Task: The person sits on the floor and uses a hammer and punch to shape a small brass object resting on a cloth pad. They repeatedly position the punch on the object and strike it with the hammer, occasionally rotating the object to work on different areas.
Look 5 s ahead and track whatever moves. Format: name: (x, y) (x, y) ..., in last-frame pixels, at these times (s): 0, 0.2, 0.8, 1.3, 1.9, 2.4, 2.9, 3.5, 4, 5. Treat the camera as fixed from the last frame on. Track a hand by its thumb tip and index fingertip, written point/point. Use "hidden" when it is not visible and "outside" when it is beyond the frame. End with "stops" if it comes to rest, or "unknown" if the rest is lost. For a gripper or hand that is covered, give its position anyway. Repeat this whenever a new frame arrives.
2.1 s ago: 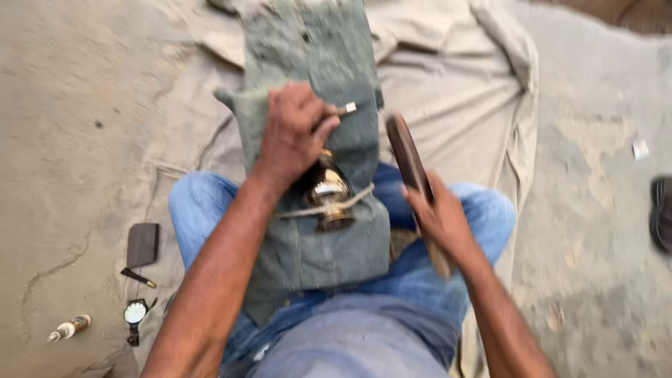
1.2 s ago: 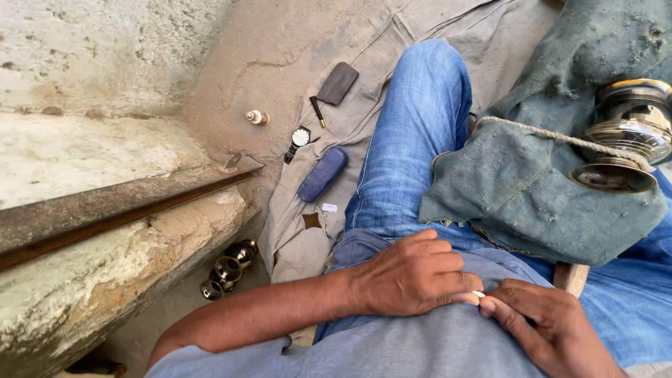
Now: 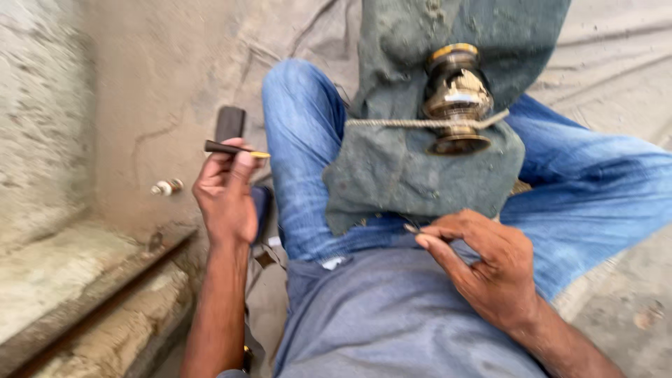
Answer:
smooth dark punch handle with brass ferrule: (235, 150) (381, 191) (427, 190) (426, 164) (453, 180) (451, 178) (437, 165) (452, 178) (460, 186) (456, 75)
thin metal punch bit: (418, 231) (439, 228) (469, 223) (456, 201) (464, 222) (464, 219) (473, 235) (474, 219) (478, 217) hidden
left hand: (246, 159)/(242, 145) (382, 202)/(388, 189) (429, 200)/(430, 186) (435, 181)/(443, 160) (461, 197)/(458, 173) (453, 190)/(456, 179) (442, 172)/(446, 163) (463, 193)/(457, 184) (469, 202)/(468, 194) (475, 106)/(471, 77)
right hand: (423, 241)/(431, 233) (440, 239)/(454, 229) (467, 230)/(483, 228) (456, 228)/(477, 200) (474, 231)/(453, 229) (467, 229)/(453, 227) (481, 249)/(471, 245) (476, 230)/(465, 225) (478, 225)/(464, 218) (477, 183)/(479, 158)

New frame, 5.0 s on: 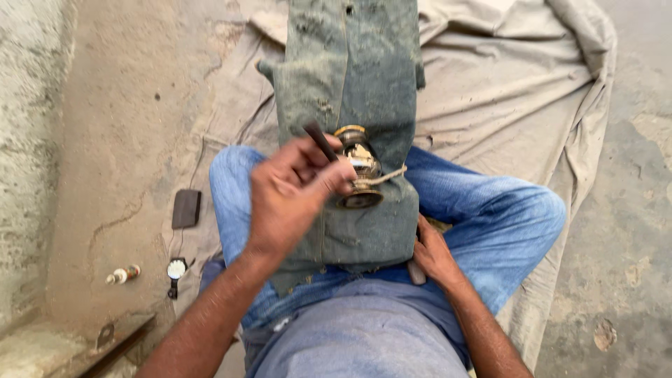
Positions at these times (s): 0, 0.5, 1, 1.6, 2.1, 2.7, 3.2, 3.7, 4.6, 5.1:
dark wooden mallet stick: (418, 262) (464, 92) outside (408, 123) (515, 109) (532, 114) (501, 124) (542, 110) (513, 137) (488, 111)
smooth dark punch handle with brass ferrule: (324, 147) outside outside (327, 86) (379, 108) (394, 114) (386, 112) (371, 130) (369, 118) (369, 117)
left hand: (344, 166)/(339, 147) outside outside (350, 100)/(346, 80) (373, 138)/(376, 112) (383, 141)/(396, 97) (374, 144)/(380, 104) (368, 152)/(362, 121) (360, 144)/(365, 107) (356, 146)/(365, 100)
right hand: (401, 227)/(399, 206) (468, 158)/(497, 99) (447, 65)/outside (404, 190)/(399, 138) (468, 164)/(492, 146) (498, 171)/(512, 141) (516, 165)/(526, 171) (530, 178)/(542, 182) (473, 155)/(497, 113) (497, 157)/(483, 101)

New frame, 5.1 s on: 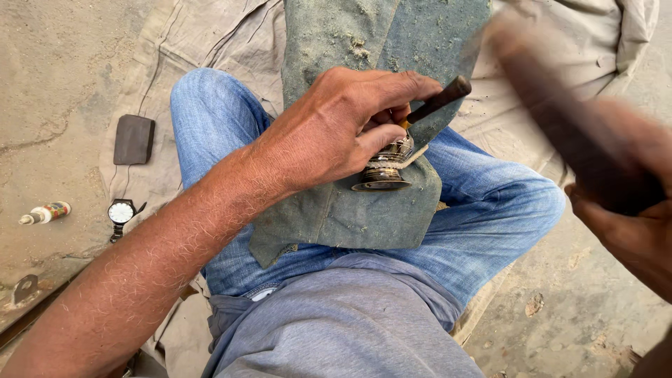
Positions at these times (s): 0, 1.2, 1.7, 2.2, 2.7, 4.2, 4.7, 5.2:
dark wooden mallet stick: (572, 121) (436, 247) (436, 247) hidden hidden hidden hidden hidden
smooth dark punch handle with brass ferrule: (435, 103) (336, 233) (300, 264) (314, 298) (414, 45) (387, 331) (144, 246) hidden
thin metal punch bit: hidden hidden hidden hidden (459, 46) hidden (369, 286) (368, 279)
left hand: (404, 135)/(439, 78) (345, 258)/(348, 233) (301, 294)/(314, 271) (327, 306)/(331, 295) (425, 53)/(424, 39) (379, 336)/(394, 313) (148, 248)/(144, 237) (174, 226)/(149, 223)
right hand: (560, 178)/(573, 108) (426, 242)/(437, 227) (337, 286)/(334, 288) (436, 242)/(428, 231) (400, 117)/(393, 107) (402, 320)/(398, 315) (377, 293)/(368, 286) (363, 285)/(359, 279)

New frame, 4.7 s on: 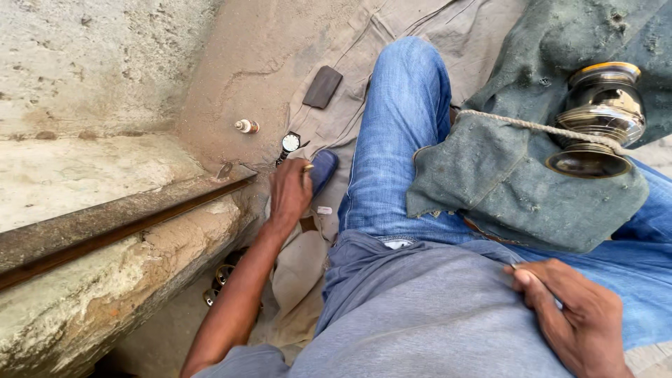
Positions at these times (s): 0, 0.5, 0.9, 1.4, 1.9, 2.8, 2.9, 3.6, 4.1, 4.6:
ridged dark punch handle with brass ferrule: hidden hidden hidden hidden (329, 180) hidden hidden (535, 203) (529, 207) (519, 180)
thin metal punch bit: (512, 269) (513, 262) (507, 254) (504, 256) (505, 259) (536, 263) (546, 266) (552, 256) (557, 249) (554, 228)
blue glasses case: (321, 170) (324, 171) (326, 189) (324, 184) (313, 188) (349, 185) stops
left hand: (308, 172)/(308, 162) (325, 166)/(305, 158) (320, 177)/(314, 173) (340, 205)/(315, 172) (303, 189)/(297, 169) (315, 191)/(325, 182) (316, 191)/(333, 182) (553, 221)/(559, 205) (545, 230)/(549, 219) (536, 198)/(536, 176)
right hand: (520, 279)/(511, 269) (507, 265)/(500, 260) (506, 260)/(499, 256) (505, 262)/(497, 258) (504, 265)/(496, 259) (529, 269)/(516, 246) (536, 268)/(523, 245) (554, 271)/(550, 264) (551, 256)/(548, 250) (582, 254)/(532, 254)

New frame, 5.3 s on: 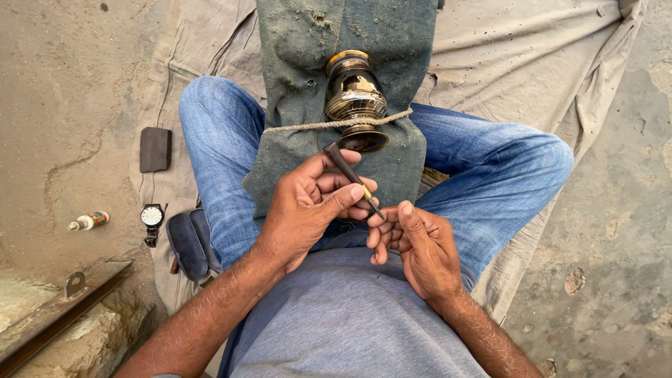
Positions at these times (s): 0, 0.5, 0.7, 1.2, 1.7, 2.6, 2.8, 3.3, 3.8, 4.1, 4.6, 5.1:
dark wooden mallet stick: hidden hidden hidden hidden hidden hidden hidden outside outside (430, 105) (478, 107) (524, 104)
ridged dark punch handle with brass ferrule: (349, 172) (363, 174) (362, 192) (359, 195) (371, 193) (296, 39) outside outside outside (340, 5) (404, 40) (436, 59)
thin metal punch bit: (378, 211) (385, 213) (387, 222) (394, 232) (392, 226) hidden hidden hidden hidden hidden hidden hidden
left hand: (356, 187)/(358, 158) (368, 190)/(373, 168) (368, 204)/(371, 188) (367, 208)/(365, 196) (383, 208)/(382, 205) (320, 62)/(313, 26) outside outside unknown
right hand: (409, 205)/(374, 221) (394, 214)/(377, 225) (398, 227)/(385, 238) (395, 239)/(389, 241) (397, 231)/(383, 232) (385, 81)/(379, 72) (396, 64)/(390, 57) outside (476, 33)/outside (417, 144)/(421, 84) (441, 144)/(460, 98) (476, 156)/(503, 109)

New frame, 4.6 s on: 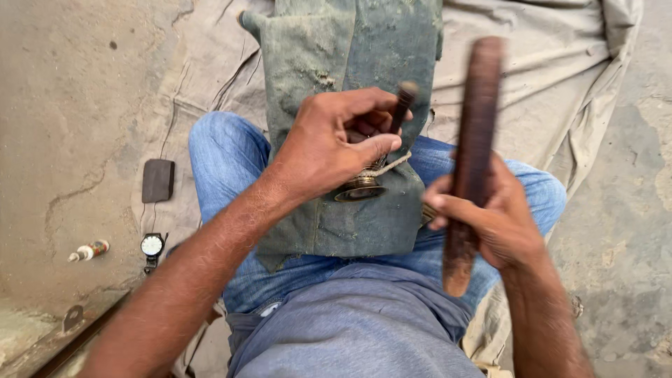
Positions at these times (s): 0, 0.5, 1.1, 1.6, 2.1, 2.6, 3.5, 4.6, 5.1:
dark wooden mallet stick: (472, 166) (517, 161) (496, 143) (561, 144) (548, 149) (515, 137) (568, 117) (596, 112) (528, 103)
ridged dark punch handle with brass ferrule: (401, 109) (434, 123) (431, 122) (421, 138) (420, 117) (405, 125) (393, 116) (375, 117) (347, 129)
left hand: (400, 137)/(407, 104) (406, 135)/(437, 105) (401, 141)/(423, 111) (397, 161)/(417, 125) (398, 142)/(419, 102) (385, 153)/(399, 114) (373, 148)/(388, 104) (357, 147)/(369, 97) (346, 154)/(334, 116)
right hand: (438, 201)/(455, 154) (472, 208)/(498, 164) (495, 193)/(507, 149) (511, 200)/(528, 162) (505, 183)/(519, 149) (503, 181)/(511, 163) (534, 192)/(546, 165) (536, 195)/(555, 160) (563, 186)/(564, 149)

